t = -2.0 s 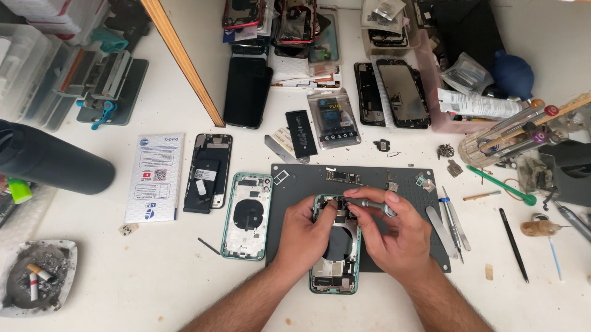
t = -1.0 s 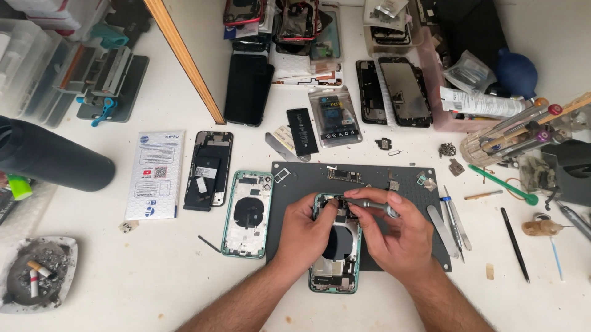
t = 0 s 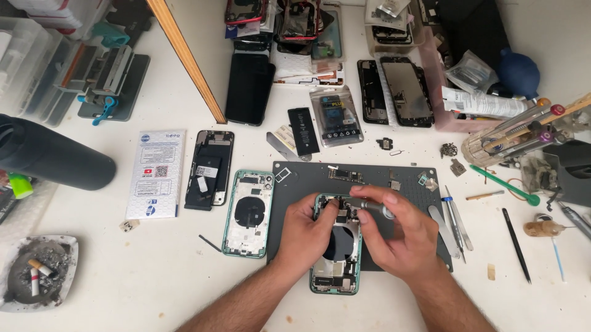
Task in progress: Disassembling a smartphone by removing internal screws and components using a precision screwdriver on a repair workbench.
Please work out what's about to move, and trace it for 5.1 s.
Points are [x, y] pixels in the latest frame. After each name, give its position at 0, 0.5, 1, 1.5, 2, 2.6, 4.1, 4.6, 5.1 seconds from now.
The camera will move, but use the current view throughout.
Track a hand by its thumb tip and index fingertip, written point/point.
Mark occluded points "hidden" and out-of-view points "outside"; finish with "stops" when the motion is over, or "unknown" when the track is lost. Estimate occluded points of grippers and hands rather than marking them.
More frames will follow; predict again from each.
left hand: [335, 201]/[339, 215] [334, 200]/[340, 213] [333, 200]/[343, 209] [333, 199]/[338, 215] [334, 199]/[335, 216] [334, 199]/[334, 218] [332, 201]/[324, 223] stops
right hand: [362, 214]/[384, 196] [362, 214]/[379, 202] [358, 214]/[376, 207] [359, 213]/[382, 200] [364, 212]/[388, 198] [363, 213]/[384, 201] [368, 214]/[396, 197] [366, 215]/[391, 196] [360, 212]/[387, 201]

